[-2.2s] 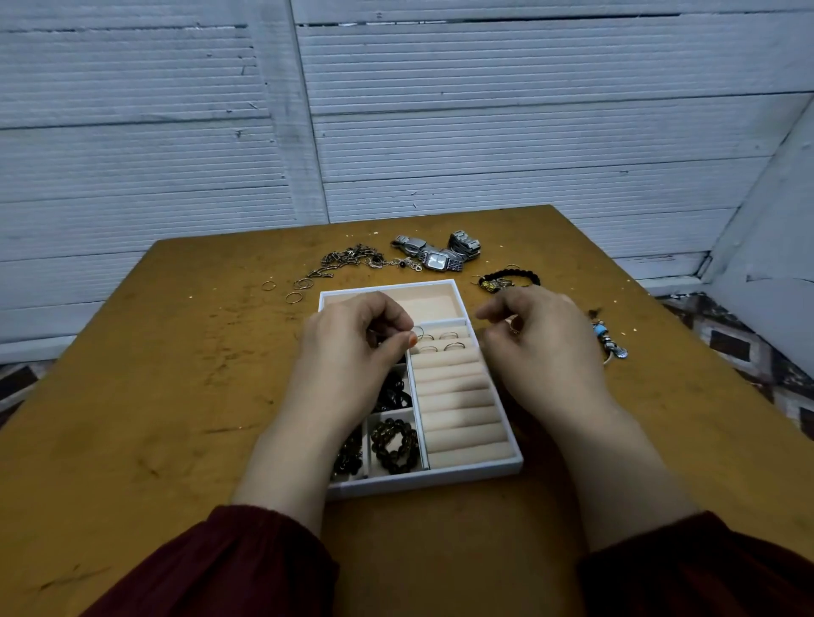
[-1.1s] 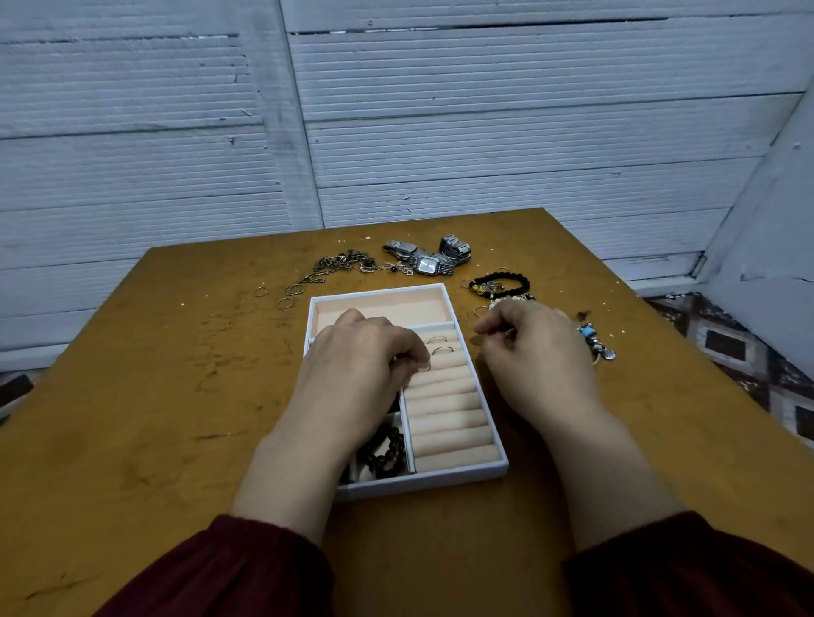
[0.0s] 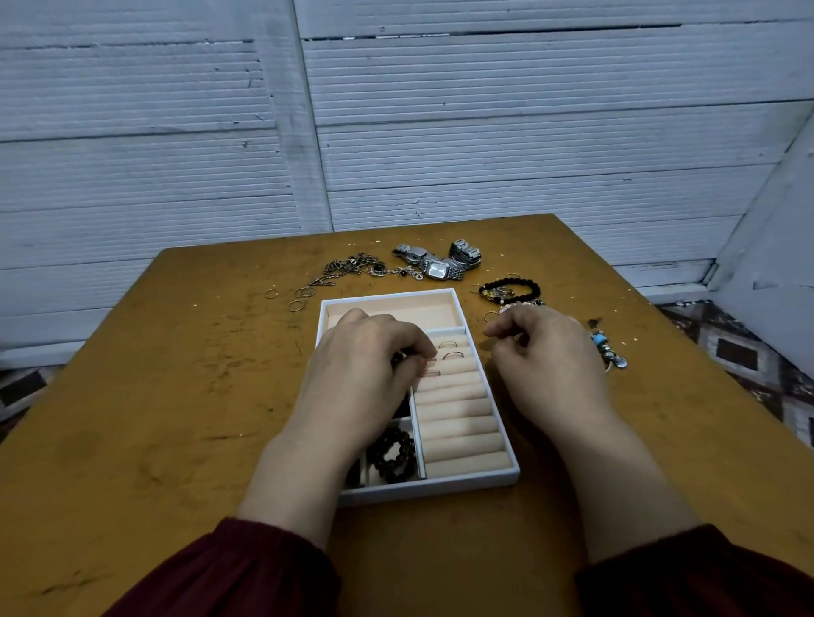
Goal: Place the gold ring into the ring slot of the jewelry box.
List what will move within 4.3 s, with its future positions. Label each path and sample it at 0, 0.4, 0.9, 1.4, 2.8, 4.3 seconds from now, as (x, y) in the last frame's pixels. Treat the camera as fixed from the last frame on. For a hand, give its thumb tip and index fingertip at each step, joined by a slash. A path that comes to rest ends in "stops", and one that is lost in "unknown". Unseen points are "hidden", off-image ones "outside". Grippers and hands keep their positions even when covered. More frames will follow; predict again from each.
thin gold ring: (295, 305) (295, 305) (295, 305) (295, 305) (294, 294) (322, 262)
thin gold ring: (271, 294) (271, 294) (271, 294) (271, 294) (268, 292) (284, 277)
left hand: (423, 350)/(439, 345) (395, 326)/(411, 323) (287, 305)/(294, 294) (236, 299)/(250, 278) (254, 286)/(262, 276) (281, 274)/(283, 266)
right hand: (507, 334)/(482, 331) (480, 316)/(459, 311) (358, 292)/(342, 287) (298, 274)/(281, 270) (305, 290)/(295, 289) (328, 263)/(321, 258)

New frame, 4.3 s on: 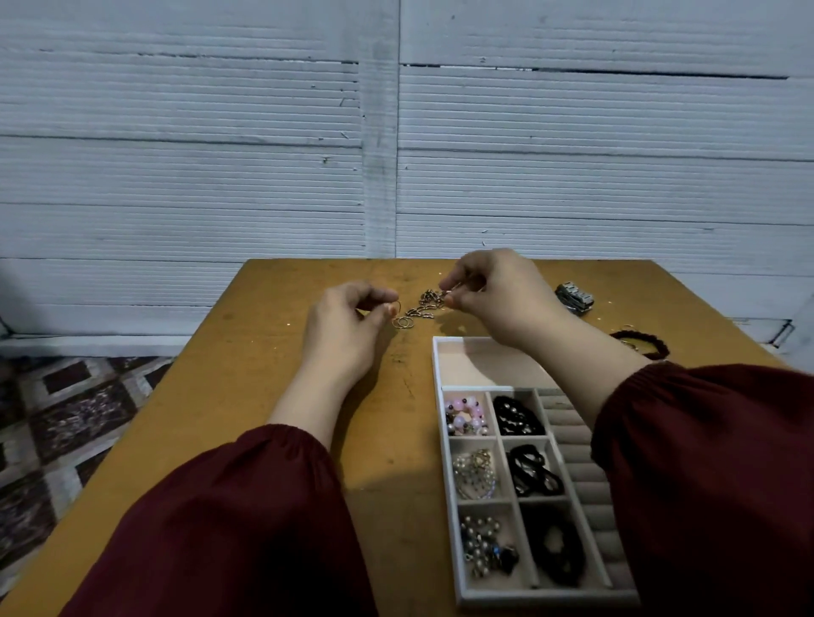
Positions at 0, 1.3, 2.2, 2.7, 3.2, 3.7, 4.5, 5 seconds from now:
thin gold ring: (444, 296) (621, 428) (612, 442) stops
thin gold ring: (394, 307) (584, 413) (577, 409) (584, 411) (593, 439) (605, 456) (605, 466) (605, 468)
left hand: (392, 303)/(398, 296) (571, 408)/(590, 401) (566, 400)/(581, 395) (572, 407)/(588, 400) (582, 432)/(600, 425) (599, 446)/(611, 439) (599, 444)/(604, 439) (596, 442)/(603, 440)
right hand: (445, 298)/(442, 292) (624, 416)/(627, 415) (636, 433)/(613, 435) (636, 438)/(610, 436) (680, 407)/(669, 396) (680, 458)/(635, 423) (659, 460)/(626, 408) (657, 459)/(626, 406)

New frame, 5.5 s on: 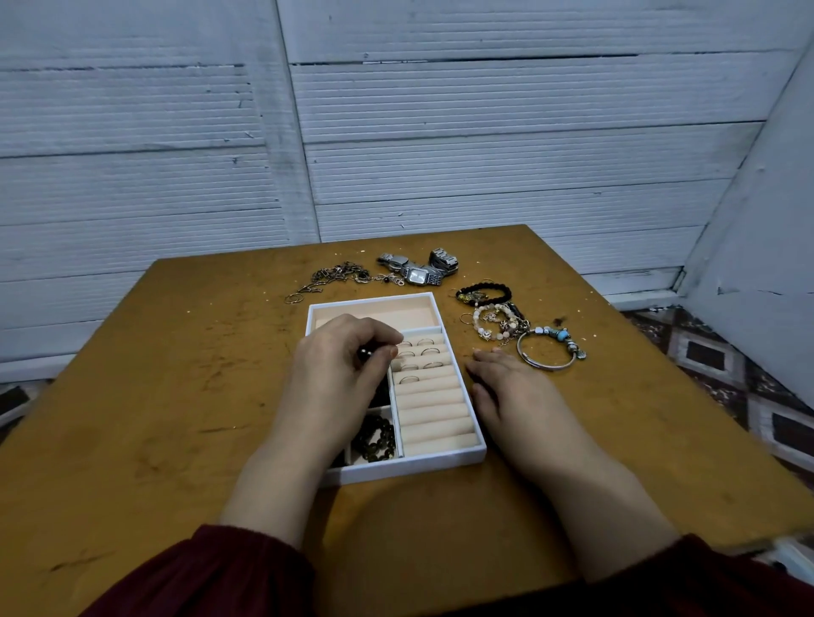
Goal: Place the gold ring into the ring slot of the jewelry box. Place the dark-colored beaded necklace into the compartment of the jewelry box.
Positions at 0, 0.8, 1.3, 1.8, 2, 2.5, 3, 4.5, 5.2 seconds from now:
chain bracelet with black bar: (515, 312) (515, 312) (515, 312) (516, 312) (516, 310) (526, 295) (563, 249) (604, 234) (598, 244)
gold link chain: hidden hidden hidden hidden hidden (531, 321) (531, 321) (543, 318) (552, 289)
left hand: (390, 346)/(402, 337) (490, 286)/(501, 280) (478, 282)/(482, 281) (477, 280)/(482, 280) (475, 280)/(480, 279) (480, 285)/(485, 283) (485, 290)/(492, 291) (535, 319)/(529, 316) (542, 265)/(542, 264)
right hand: (472, 373)/(457, 344) (560, 282)/(545, 275) (533, 294)/(531, 294) (508, 305)/(519, 310) (512, 312)/(526, 319) (530, 292)/(534, 279) (568, 238)/(578, 229) (612, 221)/(624, 216) (601, 234)/(616, 225)

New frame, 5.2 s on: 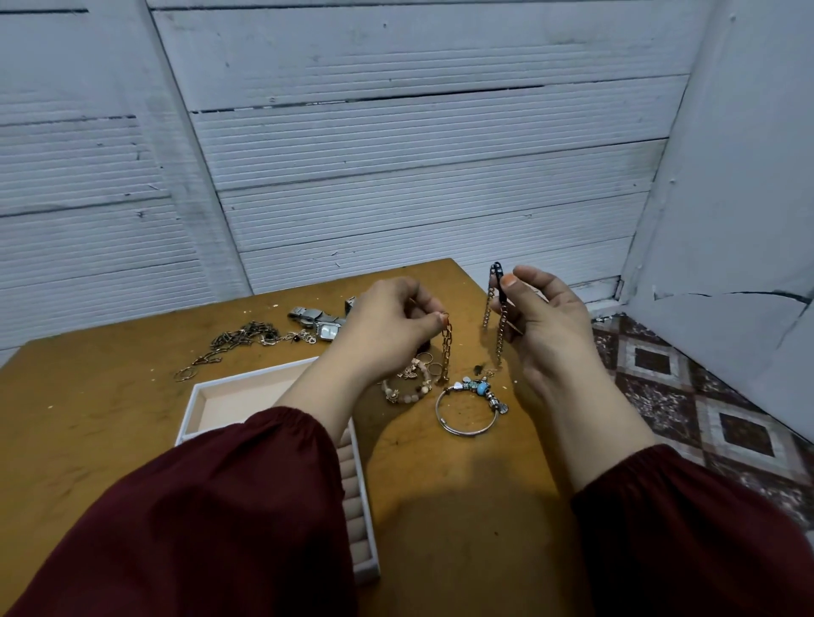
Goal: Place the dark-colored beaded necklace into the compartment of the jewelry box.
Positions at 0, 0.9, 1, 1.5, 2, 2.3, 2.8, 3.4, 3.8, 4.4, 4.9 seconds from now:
chain bracelet with black bar: (497, 290) (327, 267) (282, 277) (154, 333) (183, 314) (202, 310) (212, 317) (159, 338) (29, 409) outside (32, 520)
gold link chain: (446, 350) (232, 367) (166, 395) (40, 472) (106, 474) (163, 492) (226, 512) (214, 521) (214, 521) hidden hidden
left hand: (444, 317)/(442, 317) (262, 279)/(253, 275) (213, 290)/(195, 286) (113, 360)/(87, 356) (164, 376)/(148, 377) (209, 407)/(207, 406) (257, 461)/(253, 454) (154, 453)/(170, 445) (102, 519)/(92, 475) stops
right hand: (499, 278)/(514, 268) (338, 247)/(350, 231) (291, 256)/(301, 240) (167, 312)/(176, 296) (193, 298)/(203, 280) (213, 295)/(221, 279) (219, 301)/(233, 284) (176, 316)/(186, 303) (52, 380)/(60, 360) (24, 449)/(24, 427) (49, 487)/(55, 465)

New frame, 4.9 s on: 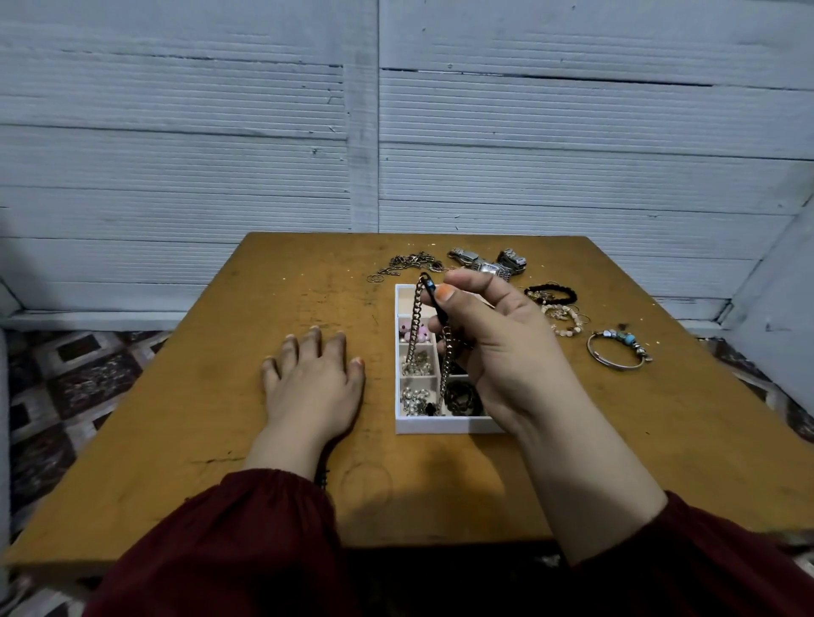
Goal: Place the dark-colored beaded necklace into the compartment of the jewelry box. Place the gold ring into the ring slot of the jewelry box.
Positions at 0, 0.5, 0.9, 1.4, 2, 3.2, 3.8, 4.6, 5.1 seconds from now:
chain bracelet with black bar: (431, 304) (428, 326) (426, 341) (426, 354) (421, 382) (419, 400) stops
left hand: (355, 351)/(338, 326) (356, 352)/(338, 326) (357, 351)/(339, 326) (356, 351)/(337, 325) (356, 352)/(338, 326) (356, 352)/(338, 326) (366, 304)/(366, 292) (347, 272)/(349, 258) (347, 262)/(351, 253)
right hand: (431, 292)/(440, 278) (428, 315)/(435, 302) (423, 329)/(432, 315) (427, 343)/(435, 327) (421, 370)/(430, 361) (429, 359)/(433, 351) (419, 301)/(426, 304) (386, 268)/(380, 266) (371, 274)/(374, 269)

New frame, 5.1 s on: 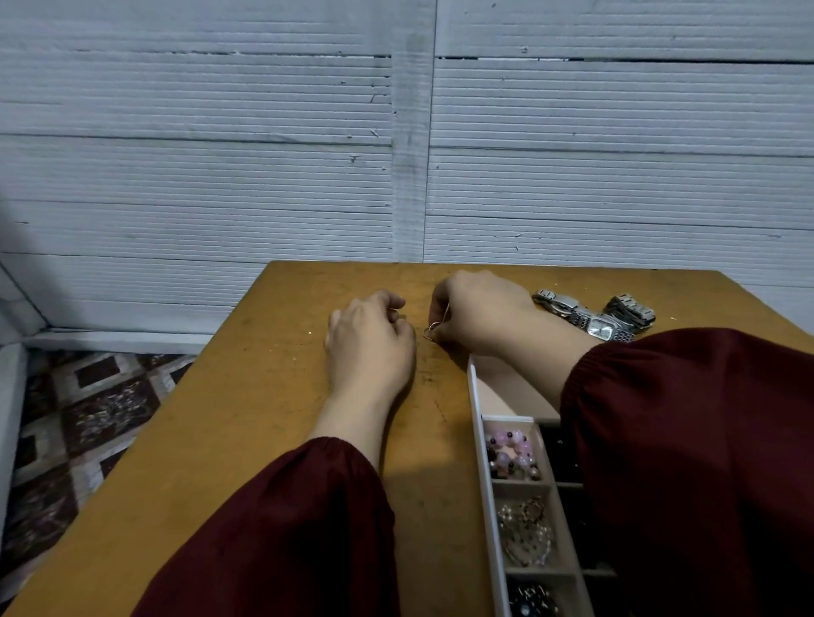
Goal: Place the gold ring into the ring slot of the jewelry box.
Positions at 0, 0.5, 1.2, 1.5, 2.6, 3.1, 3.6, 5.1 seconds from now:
thin gold ring: (434, 329) (449, 310) (457, 308) (473, 312) (807, 483) (772, 526) (735, 540) (759, 554)
thin gold ring: hidden (434, 330) (437, 330) (438, 330) (711, 476) (705, 500) (699, 505) (711, 548)
left hand: (398, 313)/(403, 299) (430, 320)/(427, 310) (435, 328)/(423, 315) (436, 328)/(436, 318) (689, 468)/(726, 469) (681, 484)/(725, 488) (681, 483)/(723, 489) (715, 528)/(726, 518)
right hand: (429, 329)/(434, 321) (441, 309)/(456, 306) (452, 309)/(466, 305) (471, 316)/(486, 312) (795, 481)/outside (767, 508)/(759, 502) (723, 505)/(710, 504) (809, 511)/(777, 504)

